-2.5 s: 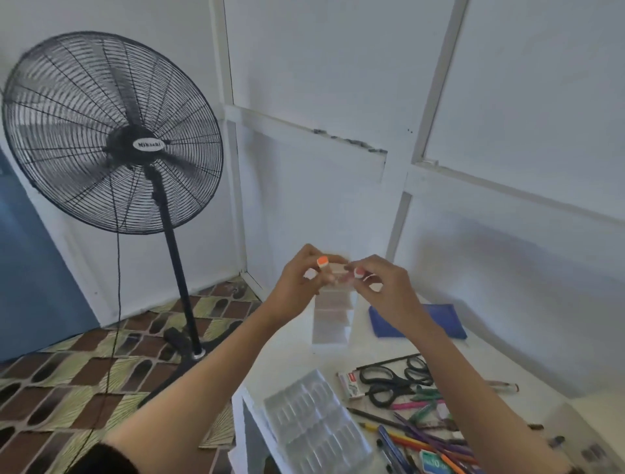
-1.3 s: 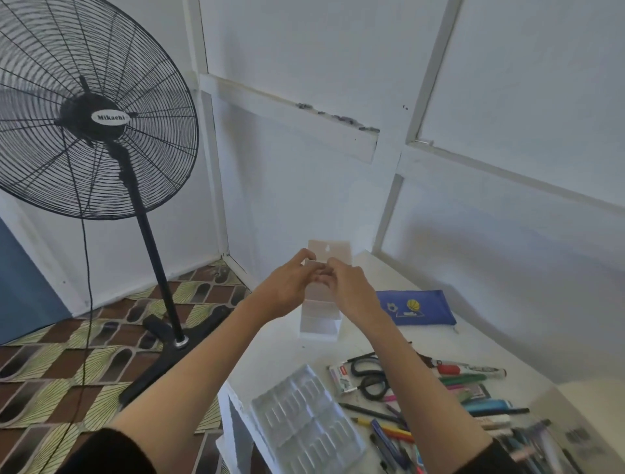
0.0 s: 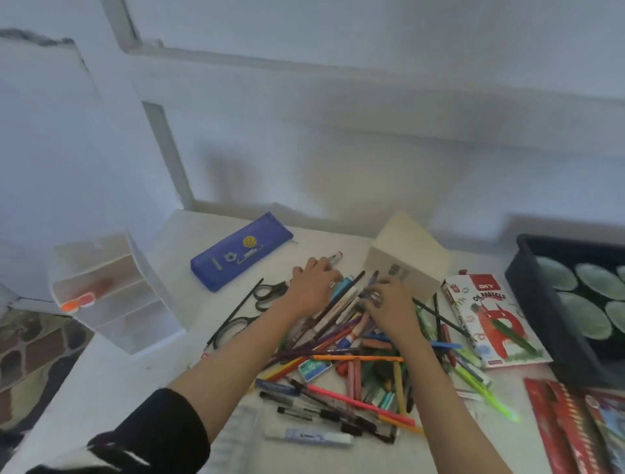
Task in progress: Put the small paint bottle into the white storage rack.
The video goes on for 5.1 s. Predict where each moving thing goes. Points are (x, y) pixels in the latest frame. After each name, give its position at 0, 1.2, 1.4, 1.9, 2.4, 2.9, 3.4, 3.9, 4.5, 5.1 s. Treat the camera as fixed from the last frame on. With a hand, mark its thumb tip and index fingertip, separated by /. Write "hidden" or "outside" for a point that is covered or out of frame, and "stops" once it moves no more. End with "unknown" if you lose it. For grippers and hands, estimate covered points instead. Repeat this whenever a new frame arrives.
blue highlighter: (341, 288) (294, 294) (260, 303) (54, 297) (95, 300) (97, 297) (98, 294) stops
beige highlighter: hidden (344, 295) (317, 295) (144, 275) (120, 294) (119, 292) stops
pale lavender-blue highlighter: (309, 436) (309, 436) (309, 436) (309, 436) (309, 436) (309, 436) (309, 436) (309, 436) (309, 436) (336, 437)
neon yellow-green highlighter: (488, 396) (488, 396) (488, 396) (488, 396) (488, 396) (488, 396) (488, 396) (488, 396) (488, 396) (477, 384)
left hand: (332, 284)/(342, 274) (295, 270)/(308, 268) (266, 279)/(274, 274) (65, 290)/(71, 270) (107, 317)/(109, 296) (100, 289)/(112, 275) (95, 286)/(114, 270) (157, 324)/(178, 309) (318, 363)/(324, 371) (337, 465)/(327, 427)
right hand: (361, 299)/(365, 291) (345, 283)/(350, 270) (321, 275)/(324, 264) (173, 248)/(165, 237) (124, 300)/(121, 294) (115, 278)/(101, 269) (110, 282)/(112, 269) (241, 329)/(221, 300) (428, 380)/(414, 369) (480, 414)/(493, 397)

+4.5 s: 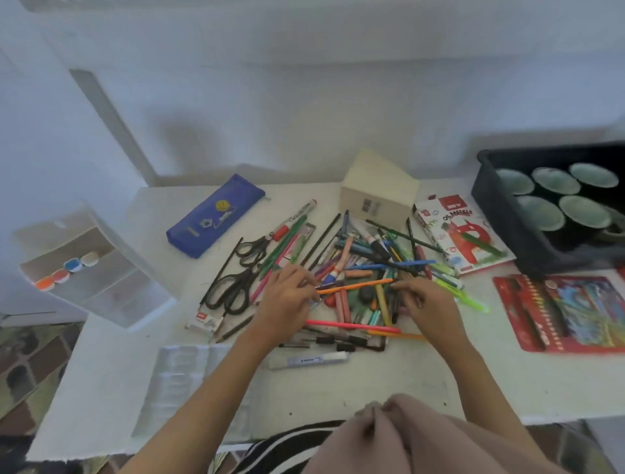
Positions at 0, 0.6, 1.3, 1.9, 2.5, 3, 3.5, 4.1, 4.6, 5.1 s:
pale lavender-blue highlighter: (310, 361) (333, 357) (346, 324) (261, 284) (64, 319) hidden hidden (74, 304) stops
neon yellow-green highlighter: (462, 295) (452, 289) (462, 290) (343, 246) (95, 255) hidden hidden (99, 257) stops
magenta highlighter: (424, 312) (424, 312) (424, 312) (424, 312) (424, 312) (424, 312) (424, 312) (424, 312) (424, 312) (440, 313)
left hand: (306, 298)/(313, 305) (336, 376)/(324, 350) (349, 338)/(347, 326) (261, 287)/(255, 279) (84, 314)/(66, 314) (97, 300)/(86, 292) (87, 302)/(89, 276) (232, 309)/(243, 313) (386, 303)/(396, 311) (451, 312)/(443, 297)
right hand: (407, 293)/(393, 286) (457, 313)/(466, 297) (469, 295)/(474, 286) (346, 243)/(341, 227) (107, 256)/(85, 250) (106, 248)/(66, 235) (113, 247)/(87, 237) (332, 265)/(317, 257) (486, 305)/(471, 296) (457, 283)/(458, 276)

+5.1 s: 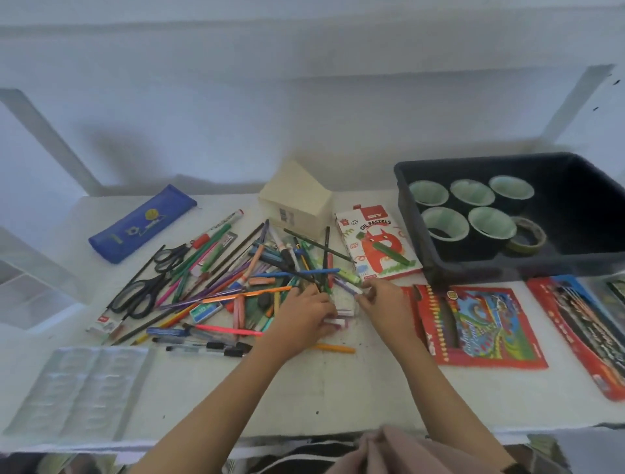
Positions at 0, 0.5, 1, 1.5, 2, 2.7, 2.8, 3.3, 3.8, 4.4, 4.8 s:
magenta highlighter: (335, 322) (329, 284) (194, 275) outside hidden hidden hidden outside stops
indigo highlighter: (350, 286) (365, 271) (277, 259) outside outside outside stops
pale green highlighter: (348, 276) (348, 276) (348, 276) (348, 276) (348, 276) (348, 276) (348, 276) (348, 276) (348, 276) (349, 262) (371, 247)
left hand: (340, 321)/(339, 306) (334, 293)/(328, 282) (212, 283)/(199, 276) outside outside outside outside (174, 308)/(190, 313) (319, 305)/(327, 303) (321, 295)/(317, 276) (309, 257)/(312, 246)
right hand: (357, 293)/(361, 286) (374, 262)/(375, 252) (286, 253)/(281, 244) outside outside (9, 309)/outside (20, 323)/outside (270, 305)/(254, 304) (367, 284)/(359, 275) (350, 267)/(355, 260) (371, 242)/(373, 235)

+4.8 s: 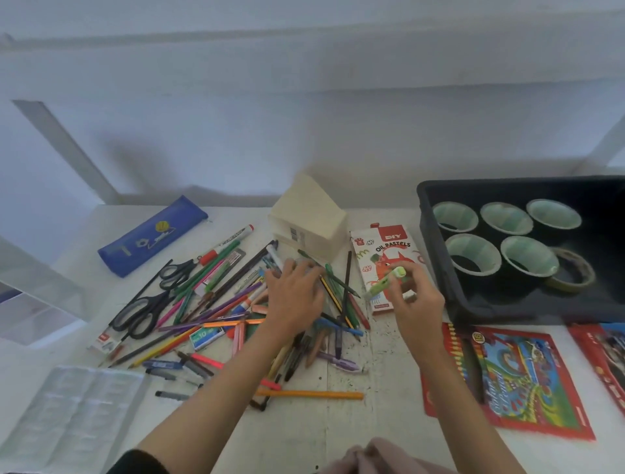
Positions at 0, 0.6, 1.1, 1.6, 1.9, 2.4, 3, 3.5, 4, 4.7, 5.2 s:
pale green highlighter: (387, 281) (387, 279) (382, 273) (211, 275) (25, 321) (12, 299) (11, 296) stops
purple highlighter: hidden hidden (338, 245) (113, 284) outside outside outside outside stops
yellow highlighter: hidden hidden hidden hidden hidden hidden hidden hidden hidden (275, 278) (257, 266)
pale pink highlighter: hidden hidden hidden hidden hidden hidden hidden hidden hidden (288, 288) (276, 287)
left hand: (319, 285)/(323, 271) (324, 269)/(327, 263) (342, 251)/(341, 244) (130, 283)/(112, 280) outside outside (4, 309)/(4, 298) (57, 331)/(80, 328) (255, 283)/(259, 267) (271, 276)/(274, 272) (254, 276)/(256, 263)
right hand: (387, 275)/(390, 268) (389, 276)/(390, 262) (370, 274)/(379, 265) (205, 283)/(196, 272) (19, 335)/(18, 312) outside (31, 293)/(14, 274) (154, 314)/(143, 307) (261, 275)/(258, 270) (298, 284)/(295, 277) (291, 280)/(288, 272)

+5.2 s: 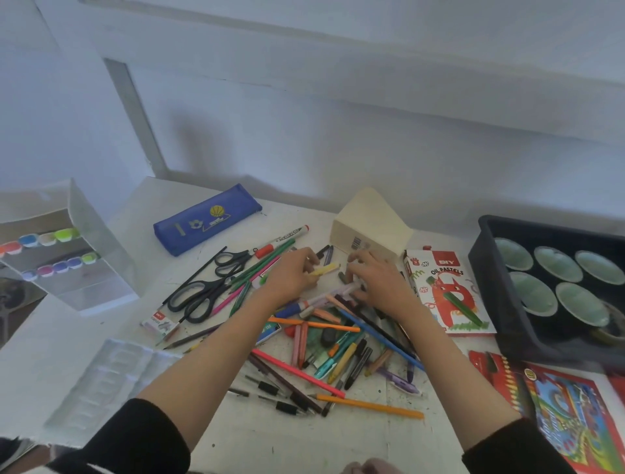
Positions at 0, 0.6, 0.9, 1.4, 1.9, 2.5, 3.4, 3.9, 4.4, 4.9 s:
yellow highlighter: (325, 270) (240, 283) (120, 301) (59, 302) (76, 292) (68, 293) (56, 295) stops
pale pink highlighter: (337, 293) (296, 277) (185, 280) (76, 298) (80, 290) (76, 290) (70, 291) stops
teal highlighter: hidden hidden hidden hidden hidden hidden (348, 334) (352, 328) (379, 295) (301, 300)
left hand: (314, 278)/(318, 266) (245, 270)/(249, 277) (135, 302)/(136, 287) (62, 308)/(62, 290) (63, 318)/(64, 295) (47, 321)/(55, 290) (324, 359)/(327, 347) (348, 377)/(344, 346) (345, 367)/(341, 349) (232, 328)/(242, 326)
right hand: (353, 289)/(351, 281) (302, 263)/(298, 251) (197, 278)/(195, 268) (75, 299)/(71, 296) (77, 295)/(76, 281) (100, 318)/(96, 286) (370, 331)/(370, 321) (371, 326)/(368, 321) (391, 290)/(393, 278) (306, 299)/(302, 291)

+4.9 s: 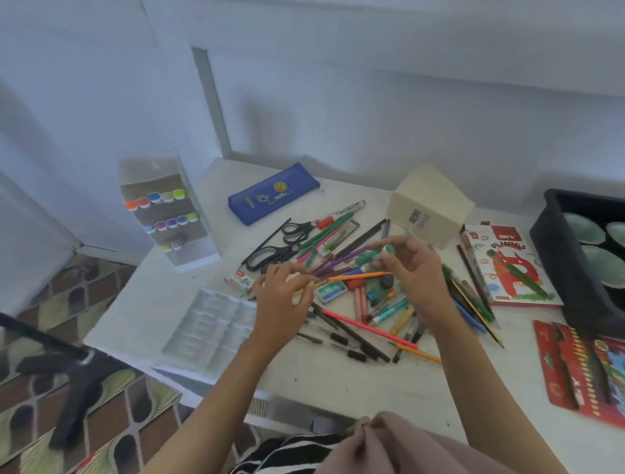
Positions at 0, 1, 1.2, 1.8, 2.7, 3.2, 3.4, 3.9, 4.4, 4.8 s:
teal highlighter: (375, 254) (189, 243) stops
white eraser with red label: (241, 280) hidden hidden (240, 278) (243, 281) (182, 262) hidden hidden hidden hidden
small blue-green box: (331, 290) (331, 290) (331, 290) (331, 290) (318, 278) (234, 275) (206, 266) (198, 260) (190, 254) (184, 249)
left hand: (310, 280)/(316, 281) (148, 237)/(133, 192) (154, 239)/(127, 189) (232, 283)/(236, 268) (251, 288)/(251, 274) (192, 275)/(195, 254) (188, 272)/(194, 251) (174, 295)/(186, 275) (180, 275)/(190, 261) (234, 280)/(250, 274)
right hand: (380, 254)/(376, 247) (187, 241)/(183, 233) (185, 245)/(184, 230) (321, 272)/(333, 266) (306, 285)/(311, 266) (229, 288)/(226, 264) (210, 273)/(198, 253) (228, 285)/(212, 271) (220, 266)/(203, 258) (318, 274)/(306, 265)

